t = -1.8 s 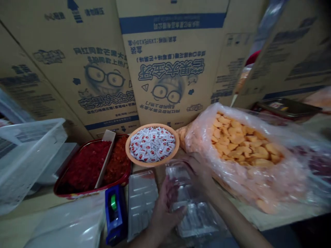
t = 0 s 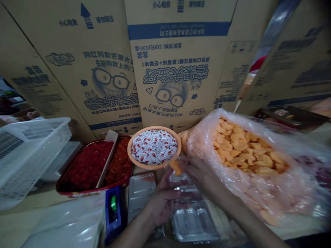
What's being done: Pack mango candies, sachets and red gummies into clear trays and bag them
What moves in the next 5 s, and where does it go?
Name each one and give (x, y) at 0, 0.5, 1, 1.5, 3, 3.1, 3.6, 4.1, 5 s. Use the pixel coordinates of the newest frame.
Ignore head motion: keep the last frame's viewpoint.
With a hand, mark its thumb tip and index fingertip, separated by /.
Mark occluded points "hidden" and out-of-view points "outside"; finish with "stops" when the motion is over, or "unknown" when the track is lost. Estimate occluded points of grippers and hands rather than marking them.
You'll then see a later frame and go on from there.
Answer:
clear plastic compartment tray: (185, 190) (182, 191) (173, 185) (155, 186) (136, 175) (135, 176) (132, 177) (125, 176) (88, 190)
orange mango candy: (175, 167) (171, 166) (161, 165) (147, 167) (121, 162) (121, 162) (116, 163) (108, 165) (67, 184)
orange mango candy: hidden hidden (188, 156) (158, 164) (127, 157) (127, 157) (123, 159) (115, 160) (78, 176)
white and red sachet: hidden hidden hidden hidden (127, 173) (125, 174) (119, 178) (113, 177) (71, 198)
left hand: (183, 193)/(175, 169) (175, 192)/(167, 170) (165, 188)/(160, 167) (147, 190)/(146, 169) (125, 186)/(123, 163) (124, 187)/(123, 164) (119, 188)/(117, 164) (112, 187)/(109, 165) (68, 209)/(67, 186)
right hand: (186, 169)/(178, 164) (238, 131)/(237, 131) (183, 143)/(186, 147) (157, 158)/(157, 158) (127, 166)/(129, 168) (127, 169)/(129, 171) (137, 145)/(139, 145) (136, 141)/(137, 143) (120, 167)/(117, 164)

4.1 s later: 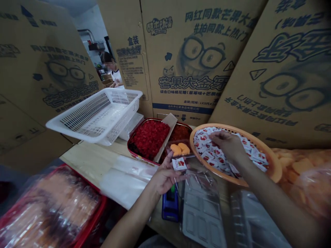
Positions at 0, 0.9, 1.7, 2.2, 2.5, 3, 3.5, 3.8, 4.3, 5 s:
clear plastic compartment tray: (186, 167) (149, 161) (142, 161) stops
orange mango candy: (176, 149) (140, 149) (134, 150) (134, 149) (134, 149) (134, 149) (134, 149) stops
orange mango candy: (184, 148) (147, 147) (140, 149) (140, 147) (141, 147) (140, 147) (140, 147) stops
white and red sachet: (179, 164) (142, 162) (135, 161) stops
white and red sachet: hidden (155, 157) (146, 157) stops
orange-red gummy: hidden hidden hidden hidden hidden hidden (153, 158) (134, 174) stops
left hand: (181, 175)/(174, 149) (142, 171)/(138, 150) (134, 168)/(133, 151) (133, 168)/(134, 150) (133, 168)/(134, 150) (134, 167)/(134, 149) (133, 167)/(134, 150) stops
right hand: (208, 135)/(207, 138) (176, 153)/(173, 149) (168, 150)/(165, 150) (165, 151)/(163, 152) (175, 154)/(173, 150) (173, 151)/(173, 150) (153, 158)/(155, 156) (133, 173)/(133, 173) (137, 167)/(138, 167) (161, 145)/(160, 146)

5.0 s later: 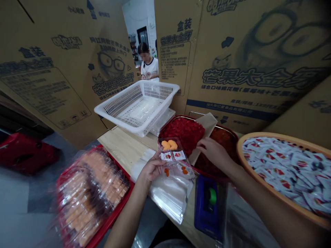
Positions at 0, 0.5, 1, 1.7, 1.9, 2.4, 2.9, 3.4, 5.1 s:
clear plastic compartment tray: (174, 158) (174, 159) (174, 159) (175, 159) (175, 158) (176, 159) (177, 162) (177, 168) (261, 195)
orange mango candy: (165, 145) (165, 145) (166, 146) (167, 146) (167, 146) (168, 147) (170, 148) hidden (264, 167)
orange mango candy: (173, 145) (173, 144) (173, 145) (174, 146) (174, 145) (176, 146) (177, 148) hidden (285, 178)
white and red sachet: (167, 156) (167, 157) (167, 157) (167, 156) (168, 156) (169, 157) (169, 160) (170, 163) (246, 178)
white and red sachet: (179, 155) (179, 155) (179, 155) (179, 155) (180, 155) (181, 156) (183, 160) (184, 163) (280, 202)
orange-red gummy: (185, 171) (185, 171) (185, 173) (185, 171) (185, 171) (187, 172) (187, 176) (190, 180) (267, 228)
orange-red gummy: (167, 172) (167, 172) (168, 172) (167, 172) (167, 171) (168, 173) (168, 176) (170, 180) (228, 190)
red gummy: hidden hidden hidden (176, 166) (176, 166) (177, 168) (177, 171) (180, 175) (252, 203)
clear plastic tray lid: (252, 232) (252, 232) (252, 232) (252, 232) (252, 232) (251, 237) (221, 202) (179, 168) (279, 208)
left hand: (166, 163)/(165, 146) (166, 163)/(165, 146) (166, 164)/(166, 148) (166, 163)/(166, 147) (167, 163)/(166, 147) (168, 163)/(167, 147) (168, 164)/(169, 150) (170, 165)/(170, 154) (172, 168)/(174, 168)
right hand: (199, 147)/(197, 148) (186, 140)/(184, 140) (179, 167)/(173, 168) (246, 194)/(246, 185) (238, 191)/(238, 184) (242, 188)/(240, 187) (205, 154)/(197, 159) (165, 140)/(166, 142) (280, 187)/(264, 173)

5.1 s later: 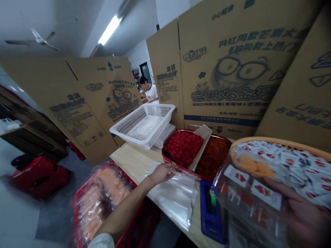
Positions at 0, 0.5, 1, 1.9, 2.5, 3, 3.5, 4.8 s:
clear plastic compartment tray: (251, 189) (242, 166) (234, 144) (236, 153) (223, 159) (214, 162) (208, 171) (201, 210)
orange mango candy: (247, 164) (250, 146) (254, 126) (257, 139) (240, 140) (217, 141) (206, 149) (190, 191)
orange mango candy: (264, 172) (266, 154) (268, 134) (270, 148) (253, 148) (230, 145) (218, 151) (205, 193)
white and red sachet: (237, 176) (234, 154) (232, 130) (233, 143) (220, 149) (205, 154) (198, 163) (184, 212)
white and red sachet: (266, 194) (259, 170) (252, 147) (250, 159) (239, 164) (226, 163) (218, 169) (205, 220)
orange-red gummy: (260, 219) (244, 187) (231, 158) (228, 168) (226, 178) (221, 182) hidden hidden
orange-red gummy: (224, 189) (217, 163) (211, 136) (213, 147) (205, 160) (197, 170) hidden (177, 228)
red gummy: (245, 198) (236, 171) (227, 145) (225, 156) (218, 166) (210, 172) hidden (190, 235)
clear plastic tray lid: (251, 189) (244, 167) (236, 144) (238, 153) (225, 159) (215, 162) (209, 171) (200, 210)
clear plastic bag: (172, 193) (182, 166) (190, 191) (196, 191) (189, 201) (194, 221) (201, 202) (199, 211)
left hand: (175, 174)/(177, 174) (178, 160)/(173, 163) (189, 171)/(187, 174) (194, 182)/(187, 180) (190, 176)/(185, 178) (195, 174)/(197, 178) (194, 169)/(192, 170) (186, 174)/(187, 171)

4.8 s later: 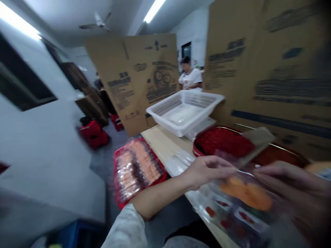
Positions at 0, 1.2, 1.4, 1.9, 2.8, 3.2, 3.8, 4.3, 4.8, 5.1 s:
clear plastic compartment tray: (241, 210) (118, 149) (122, 150) hidden hidden hidden hidden hidden hidden hidden
orange mango candy: (234, 187) (114, 148) hidden hidden hidden hidden hidden hidden hidden hidden
orange mango candy: (257, 197) (120, 147) hidden hidden hidden hidden hidden hidden hidden hidden
clear plastic tray lid: (241, 210) (118, 149) (122, 150) hidden hidden hidden hidden hidden hidden hidden
clear plastic bag: (239, 210) (118, 149) (122, 150) hidden hidden hidden hidden hidden hidden hidden
left hand: (236, 170)/(233, 169) (109, 143)/(109, 142) (115, 145)/(115, 145) unknown

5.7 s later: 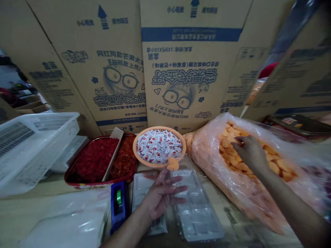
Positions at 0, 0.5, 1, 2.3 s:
clear plastic compartment tray: (182, 186) (163, 190) (148, 184) (129, 175)
orange mango candy: (173, 164) (158, 167) (144, 165) (125, 158)
orange mango candy: hidden (170, 170) (153, 165) (131, 155)
left hand: (175, 189)/(169, 167) (154, 196)/(157, 170) (141, 188)/(143, 168) (133, 179)/(128, 161)
right hand: (232, 142)/(231, 140) (167, 165)/(166, 164) (157, 168)/(149, 172) (135, 159)/(137, 160)

